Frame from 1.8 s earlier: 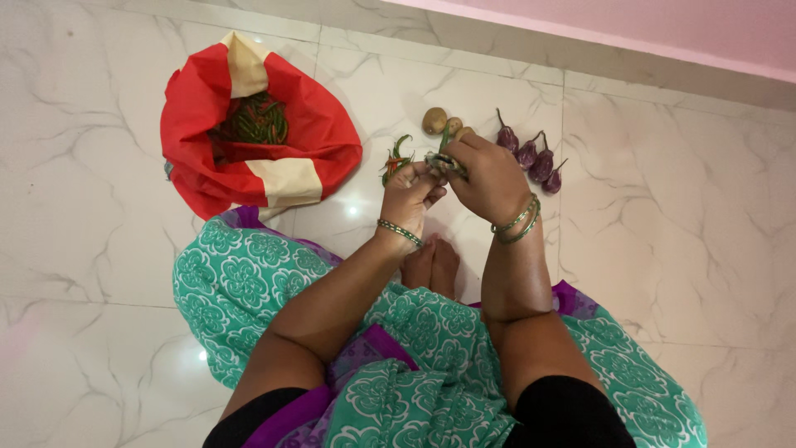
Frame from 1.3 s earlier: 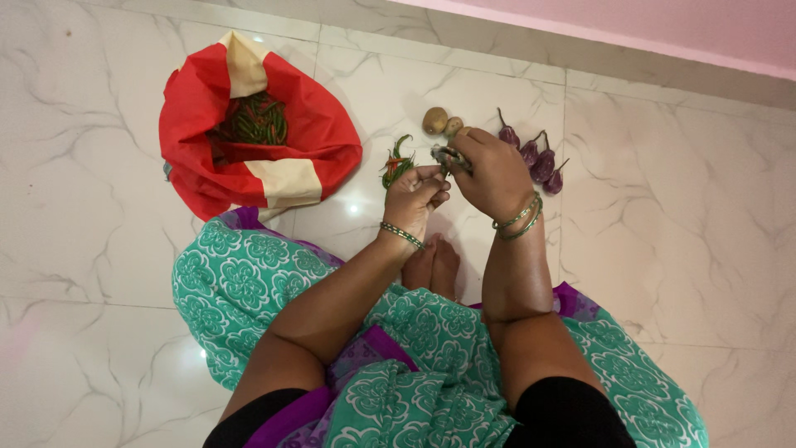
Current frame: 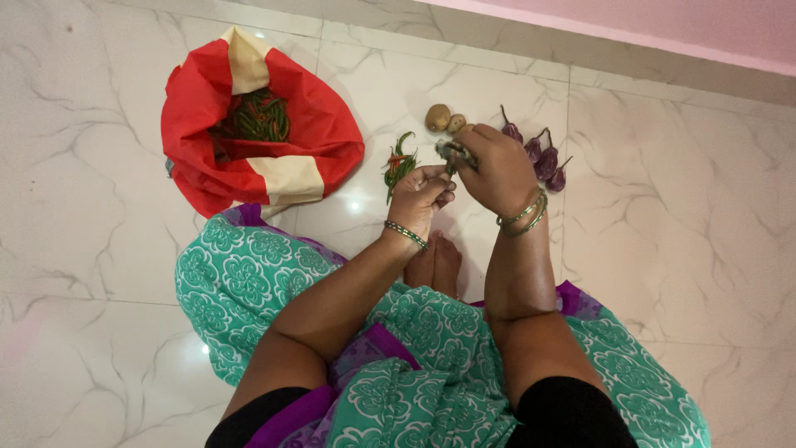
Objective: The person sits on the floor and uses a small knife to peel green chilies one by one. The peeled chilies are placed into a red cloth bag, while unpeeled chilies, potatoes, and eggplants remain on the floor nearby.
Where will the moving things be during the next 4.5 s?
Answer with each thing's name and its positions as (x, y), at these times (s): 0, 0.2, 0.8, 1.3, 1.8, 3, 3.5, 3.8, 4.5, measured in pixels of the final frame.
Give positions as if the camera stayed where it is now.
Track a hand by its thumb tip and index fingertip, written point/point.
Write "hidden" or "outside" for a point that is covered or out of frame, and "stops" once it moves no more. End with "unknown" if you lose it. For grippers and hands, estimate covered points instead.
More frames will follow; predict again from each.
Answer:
green chili: (450, 162) (454, 163) (451, 162) (445, 147) (451, 160) (444, 144) (450, 161) stops

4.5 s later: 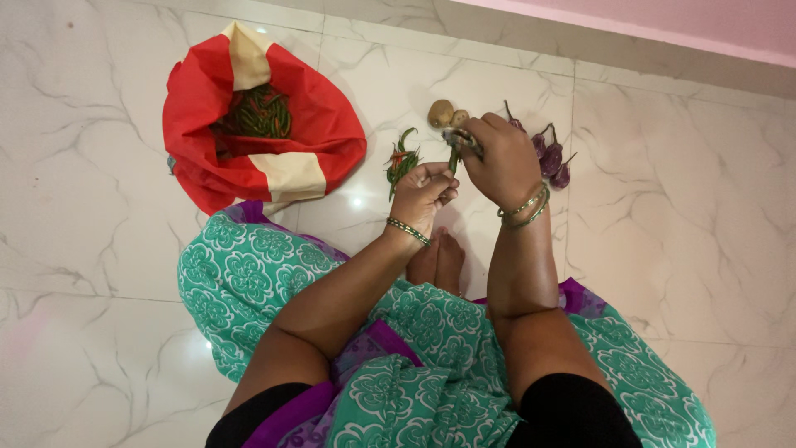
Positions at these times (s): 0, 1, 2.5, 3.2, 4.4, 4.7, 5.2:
small folded grey-green cloth: (464, 139) (462, 142) (451, 158) (454, 149) (450, 157) (454, 154) (462, 139)
green chili: (454, 158) (454, 161) (446, 145) (447, 146) (443, 143) (448, 146) (454, 161)
right hand: (463, 146)/(462, 133) (459, 150)/(461, 138) (454, 165)/(449, 152) (452, 152)/(453, 141) (449, 161)/(450, 150) (452, 162)/(454, 149) (460, 145)/(462, 132)

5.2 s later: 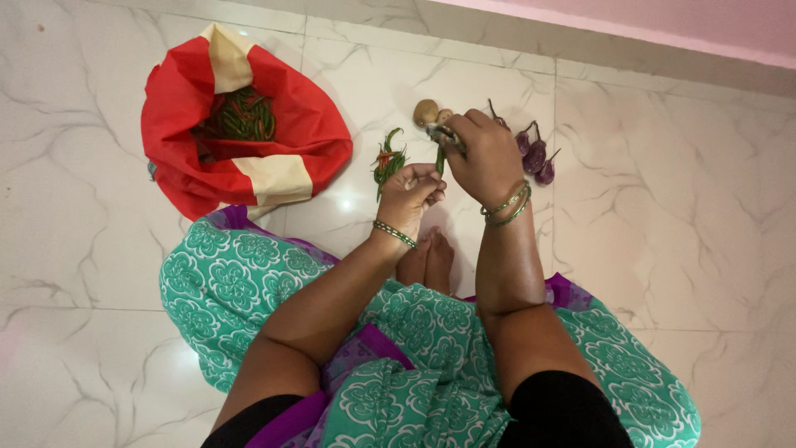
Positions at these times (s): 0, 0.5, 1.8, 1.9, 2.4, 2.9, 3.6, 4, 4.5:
small folded grey-green cloth: (448, 136) (435, 154) (450, 136) (452, 133) (435, 156) (450, 136) (441, 149) (454, 133) (439, 151)
green chili: (440, 157) (429, 137) (443, 157) (446, 157) (428, 136) (443, 157) (437, 145) (443, 154) (434, 135)
left hand: (434, 179)/(435, 170) (423, 166)/(423, 163) (438, 178)/(438, 170) (439, 179)/(440, 170) (423, 164)/(422, 162) (438, 179)/(438, 168) (431, 173)/(431, 163) (438, 179)/(437, 167) (429, 168)/(429, 161)
right hand: (445, 141)/(447, 128) (434, 157)/(433, 147) (447, 140)/(448, 131) (449, 140)/(451, 129) (437, 162)/(433, 148) (446, 142)/(450, 129) (441, 155)/(439, 141) (449, 139)/(454, 130) (440, 156)/(438, 145)

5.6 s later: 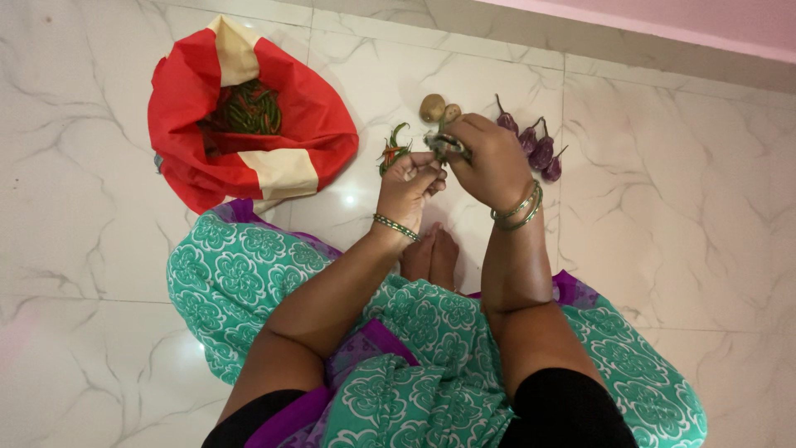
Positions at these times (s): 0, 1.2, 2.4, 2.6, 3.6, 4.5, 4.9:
small folded grey-green cloth: (449, 144) (466, 127) (537, 96) (527, 100) (537, 118) (522, 119) (481, 150)
orange-brown chili: hidden hidden hidden hidden hidden (391, 59) (432, 116)
left hand: (435, 167)/(434, 160) (440, 175)/(440, 166) (379, 168)/(372, 169) (374, 132)/(366, 129) (262, 124)/(262, 123) (390, 80)/(394, 62) (472, 157)/(478, 144)
right hand: (447, 150)/(444, 138) (463, 133)/(463, 122) (533, 112)/(533, 98) (525, 112)/(526, 102) (527, 123)/(530, 112) (520, 122)/(520, 109) (498, 154)/(492, 134)

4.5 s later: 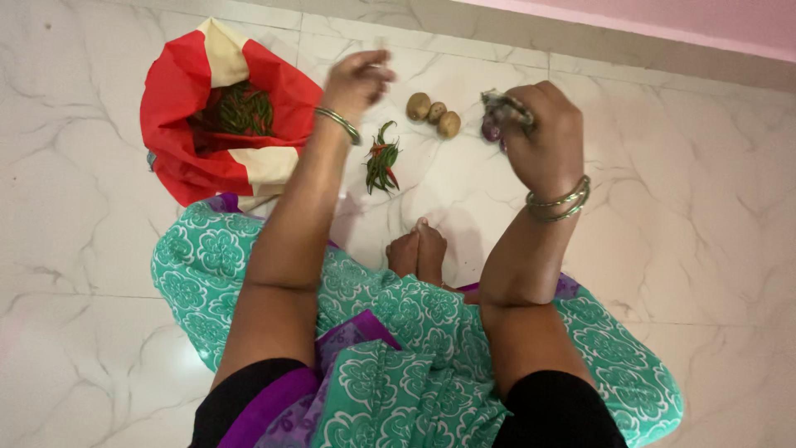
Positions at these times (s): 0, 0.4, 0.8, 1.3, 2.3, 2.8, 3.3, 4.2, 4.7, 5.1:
small folded grey-green cloth: (509, 109) (470, 142) (467, 172) (477, 165) (469, 164) (462, 170) (450, 184) stops
orange-brown chili: (382, 56) (423, 111) (457, 156) (452, 169) (450, 166) (451, 169) (442, 173) stops
left hand: (382, 76)/(386, 59) (463, 151)/(469, 138) (453, 178)/(458, 164) (451, 188)/(457, 170) (450, 188)/(450, 173) (448, 191)/(451, 176) (441, 190)/(444, 179) (438, 185)/(442, 179) (432, 186)/(438, 180) (434, 190)/(437, 187)
right hand: (507, 113)/(506, 100) (486, 146)/(480, 126) (467, 189)/(465, 157) (477, 175)/(470, 160) (471, 168)/(468, 157) (468, 179)/(465, 164) (458, 194)/(454, 169) (459, 192)/(454, 182) (446, 196)/(446, 187) (448, 196)/(448, 189)

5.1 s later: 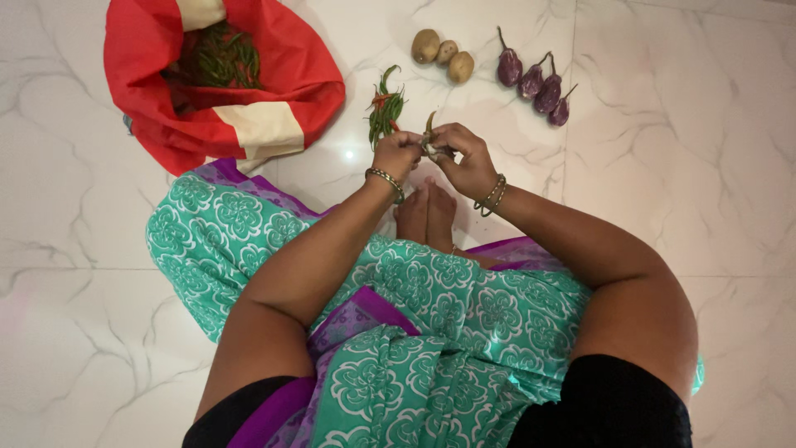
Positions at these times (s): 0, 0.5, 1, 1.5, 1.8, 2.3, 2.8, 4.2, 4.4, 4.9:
small folded grey-green cloth: (435, 147) (451, 129) (449, 138) (457, 131) (445, 143) (460, 124) (448, 137) (447, 137) (449, 137) (457, 124)
right hand: (435, 156)/(435, 148) (444, 135)/(447, 121) (443, 144)/(444, 125) (452, 136)/(456, 118) (439, 147)/(440, 133) (454, 128)/(457, 111) (443, 139)/(445, 124) (441, 141)/(444, 124) (442, 140)/(444, 122) (450, 129)/(453, 111)

